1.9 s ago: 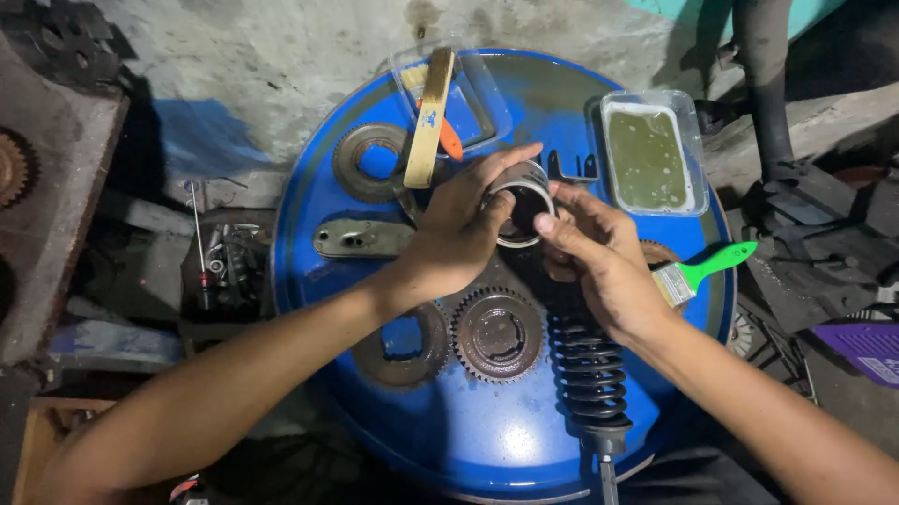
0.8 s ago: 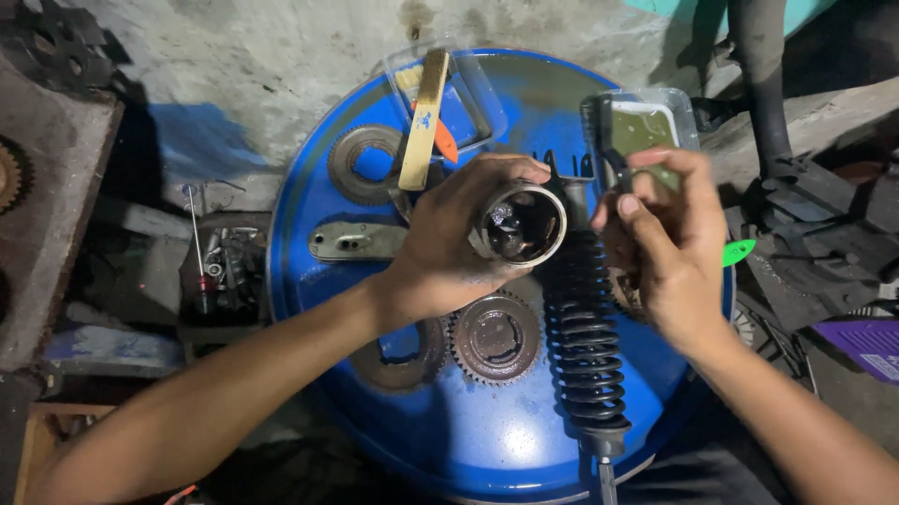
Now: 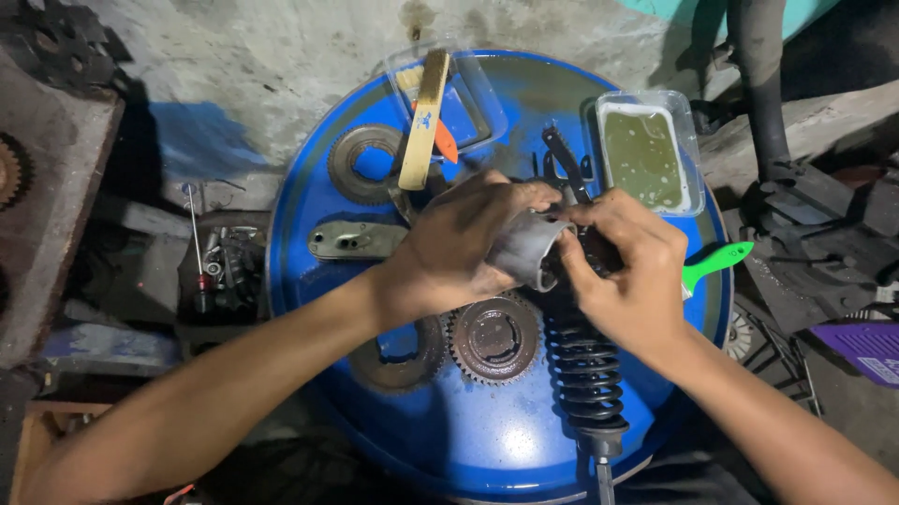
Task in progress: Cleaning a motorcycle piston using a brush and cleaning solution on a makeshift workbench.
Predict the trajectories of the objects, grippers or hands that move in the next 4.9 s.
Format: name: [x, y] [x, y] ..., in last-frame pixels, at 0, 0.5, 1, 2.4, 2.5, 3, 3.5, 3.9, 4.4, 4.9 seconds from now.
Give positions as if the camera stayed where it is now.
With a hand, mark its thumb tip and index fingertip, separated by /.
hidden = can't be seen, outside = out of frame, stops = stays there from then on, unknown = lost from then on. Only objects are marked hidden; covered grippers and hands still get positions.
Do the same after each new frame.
silver metal piston: [527, 248] [552, 207] [549, 212] [492, 223] [496, 216] [488, 223] [498, 223] [504, 234] stops
small black wire brush: [579, 189] [599, 166] [554, 150] [602, 166] [609, 163] [614, 179] [606, 248] [583, 257] [588, 242] [595, 237]
left hand: [526, 268]/[548, 200] [548, 263]/[523, 163] [538, 219]/[547, 156] [529, 205]/[530, 212] [535, 236]/[530, 201] [526, 213]/[519, 203] [537, 276]/[528, 202] [548, 294]/[525, 209] [555, 282]/[533, 216] [548, 299]/[534, 242]
right hand: [565, 227]/[567, 217] [587, 201]/[579, 200] [539, 233]/[543, 216] [600, 197]/[616, 173] [606, 191]/[625, 168] [614, 193]/[604, 185] [597, 234]/[646, 277] [564, 244]/[620, 277] [559, 236]/[617, 262] [569, 229]/[630, 260]

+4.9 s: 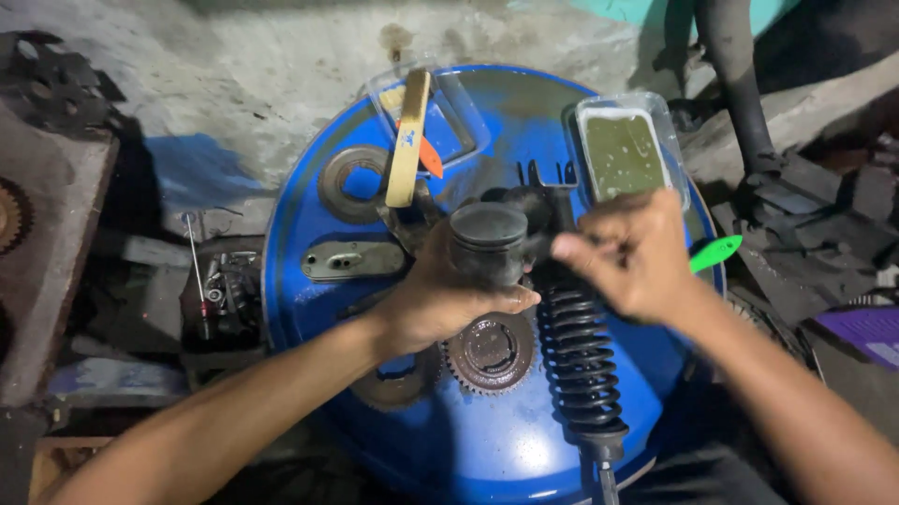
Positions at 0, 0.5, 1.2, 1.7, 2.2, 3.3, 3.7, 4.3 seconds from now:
silver metal piston: [489, 247] [488, 246] [484, 246] [477, 255] [481, 258] [477, 256] stops
small black wire brush: [576, 245] [582, 234] [560, 251] [562, 233] [542, 258] [533, 255] [550, 238] [565, 226]
left hand: [535, 309]/[518, 254] [538, 301]/[523, 261] [542, 298]/[524, 254] [470, 192]/[504, 232] [472, 200]/[480, 217] [469, 206]/[488, 224] [470, 208]/[486, 235] [472, 202]/[494, 216]
right hand: [550, 240]/[612, 266] [554, 225]/[608, 246] [535, 253]/[584, 267] [538, 226]/[593, 252] [519, 262]/[567, 275] [506, 262]/[556, 278] [531, 234]/[594, 256] [551, 223]/[612, 258]

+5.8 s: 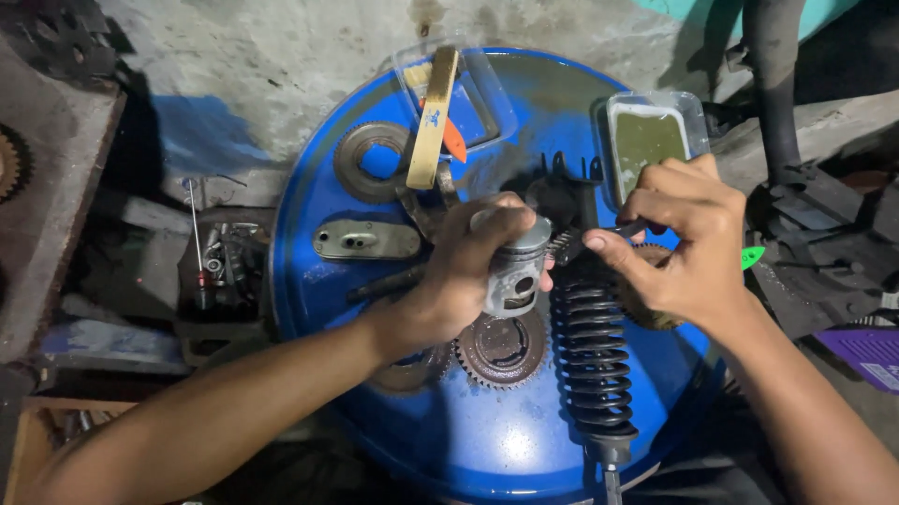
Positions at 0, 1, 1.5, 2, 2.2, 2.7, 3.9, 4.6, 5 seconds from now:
silver metal piston: [515, 264] [506, 255] [500, 260] [512, 273] [507, 275] [509, 272] [513, 244] [534, 287] [529, 290]
small black wire brush: [612, 233] [570, 274] [582, 258] [606, 236] [592, 248] [593, 244] [644, 203] [618, 224] [601, 243]
left hand: [533, 213]/[532, 236] [516, 208]/[519, 235] [506, 208]/[519, 242] [523, 223]/[515, 250] [553, 275]/[525, 252] [528, 230]/[522, 259] [572, 279]/[566, 244] [607, 297]/[588, 285] [605, 302]/[585, 293]
right hand: [585, 236]/[631, 241] [523, 290]/[569, 285] [551, 260]/[608, 275] [580, 241]/[627, 257] [570, 254]/[617, 271] [573, 248]/[621, 275] [627, 191]/[654, 240] [604, 188]/[634, 240] [597, 196]/[637, 246]

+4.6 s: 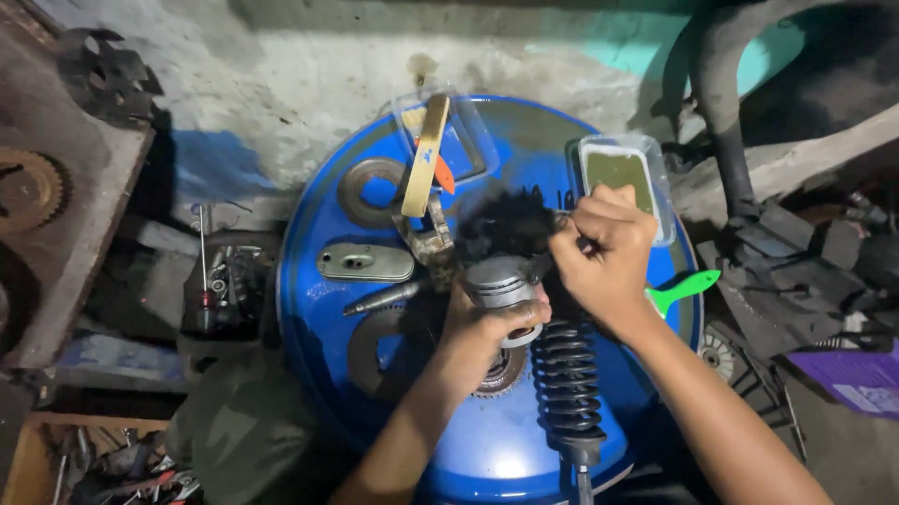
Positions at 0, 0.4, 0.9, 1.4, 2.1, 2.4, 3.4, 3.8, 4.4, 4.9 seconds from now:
small black wire brush: [573, 245] [559, 261] [564, 247] [564, 248] [560, 253] [555, 273] [599, 241] [582, 243] [578, 247] [561, 273]
left hand: [563, 305]/[549, 296] [559, 308]/[544, 302] [558, 315]/[540, 297] [553, 313]/[515, 295] [546, 314]/[519, 299] [543, 316]/[512, 290] [554, 292]/[545, 270] [563, 306]/[545, 288] [558, 308]/[532, 270] [560, 311]/[545, 274]
right hand: [561, 216]/[587, 259] [553, 223]/[589, 264] [567, 213]/[605, 258] [554, 216]/[597, 266] [553, 222]/[589, 272] [557, 239]/[579, 288] [605, 201]/[632, 262] [577, 212]/[605, 268] [571, 218]/[602, 272] [557, 238]/[586, 291]

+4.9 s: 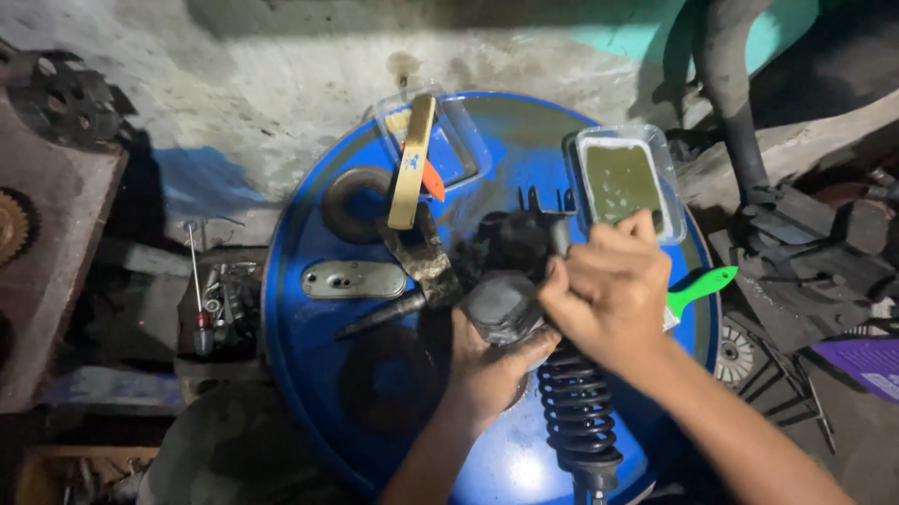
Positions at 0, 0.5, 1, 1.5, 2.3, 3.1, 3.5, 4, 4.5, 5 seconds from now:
silver metal piston: [504, 314] [487, 306] [491, 308] [493, 307] [491, 309] [494, 307] [523, 320] [494, 305] [497, 307] [493, 312]
small black wire brush: [559, 289] [546, 295] [566, 262] [561, 267] [552, 294] [558, 290] [575, 252] [578, 277] [572, 289] [574, 273]
left hand: [561, 328]/[543, 287] [558, 322]/[495, 283] [557, 321]/[494, 290] [555, 319]/[492, 291] [545, 338]/[489, 292] [550, 330]/[497, 275] [579, 337]/[554, 320] [547, 310]/[527, 290] [557, 342]/[515, 273] [548, 326]/[514, 276]
right hand: [553, 250]/[589, 307] [536, 265]/[568, 311] [555, 237]/[579, 285] [550, 245]/[579, 289] [537, 265]/[558, 308] [541, 255]/[582, 309] [556, 215]/[593, 268] [543, 263]/[604, 277] [530, 293]/[576, 280] [554, 259]/[602, 286]

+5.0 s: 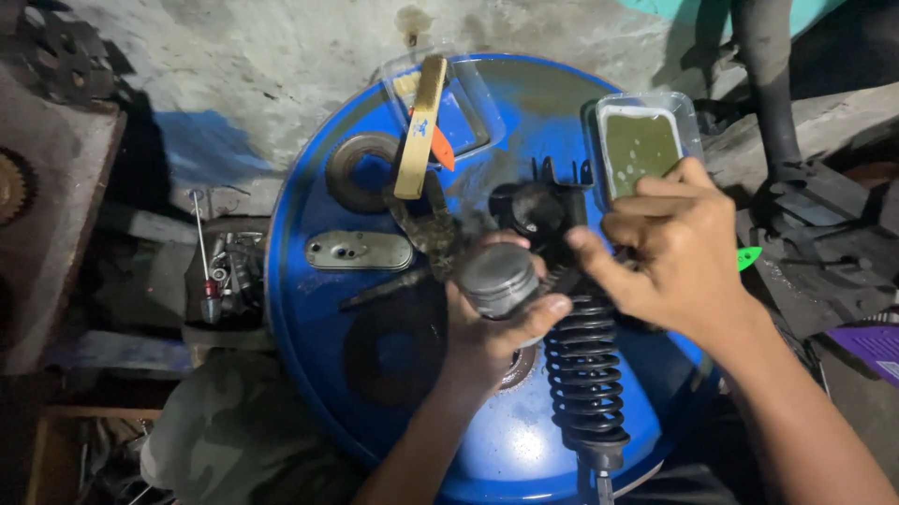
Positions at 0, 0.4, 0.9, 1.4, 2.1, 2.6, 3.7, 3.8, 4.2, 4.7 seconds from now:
silver metal piston: [504, 288] [512, 295] [491, 285] [496, 284] [503, 294] [498, 292] [496, 288] [497, 292] [510, 296] [510, 309]
small black wire brush: [593, 248] [580, 281] [572, 263] [555, 280] [593, 255] [585, 258] [577, 257] [554, 287] [578, 258] [577, 263]
left hand: [562, 303]/[528, 250] [579, 319]/[548, 268] [558, 304]/[527, 263] [555, 302]/[519, 267] [568, 303]/[513, 262] [558, 306]/[500, 260] [563, 299]/[506, 258] [555, 308]/[513, 262] [574, 310]/[544, 293] [568, 334]/[545, 308]
right hand: [573, 232]/[622, 263] [597, 252]/[614, 288] [575, 228]/[600, 262] [559, 247]/[589, 283] [592, 213]/[647, 275] [575, 215]/[627, 268] [575, 218]/[600, 263] [554, 252]/[591, 297] [592, 215]/[606, 261] [577, 219]/[612, 280]

